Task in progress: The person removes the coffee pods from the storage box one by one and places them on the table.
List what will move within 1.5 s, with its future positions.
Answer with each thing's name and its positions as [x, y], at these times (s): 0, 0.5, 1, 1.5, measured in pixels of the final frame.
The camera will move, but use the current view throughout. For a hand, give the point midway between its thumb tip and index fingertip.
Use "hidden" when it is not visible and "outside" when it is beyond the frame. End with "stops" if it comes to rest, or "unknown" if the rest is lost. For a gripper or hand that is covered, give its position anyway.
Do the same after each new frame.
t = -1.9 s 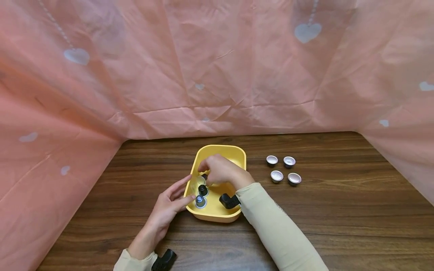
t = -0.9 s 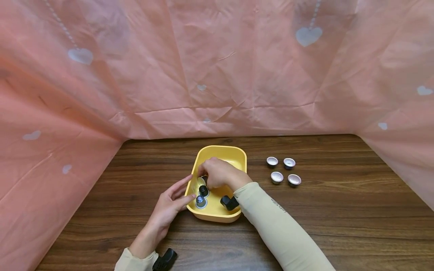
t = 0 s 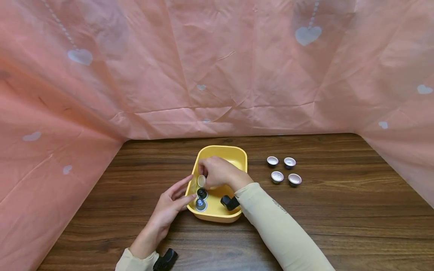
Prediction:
dark coffee pod with silver lid: [202, 181] [204, 176] [214, 168] [236, 160]
right hand: [208, 181] [208, 179] [217, 170] [237, 162]

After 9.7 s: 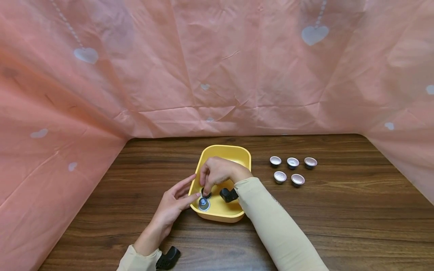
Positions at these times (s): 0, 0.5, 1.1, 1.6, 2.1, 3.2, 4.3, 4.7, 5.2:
black coffee pod with silver lid: [205, 193] [206, 192] [205, 190] [205, 185] [208, 183] [205, 184] [205, 184] [203, 179] [204, 176]
right hand: [208, 191] [208, 190] [207, 186] [209, 180] [210, 175] [210, 188] [211, 188] [208, 183] [210, 179]

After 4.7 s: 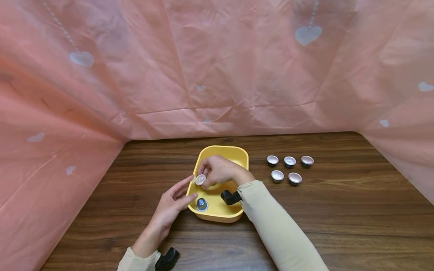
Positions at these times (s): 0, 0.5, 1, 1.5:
black coffee pod with silver lid: [201, 180] [202, 177] [207, 169] [222, 160]
right hand: [206, 183] [207, 179] [212, 172] [225, 163]

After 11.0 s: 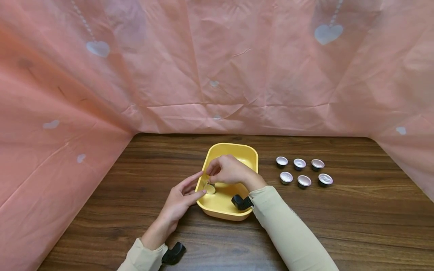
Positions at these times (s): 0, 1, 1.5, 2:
blue coffee pod with silver lid: [210, 187] [213, 191] [210, 183] [216, 164]
right hand: [212, 180] [220, 193] [215, 185] [221, 167]

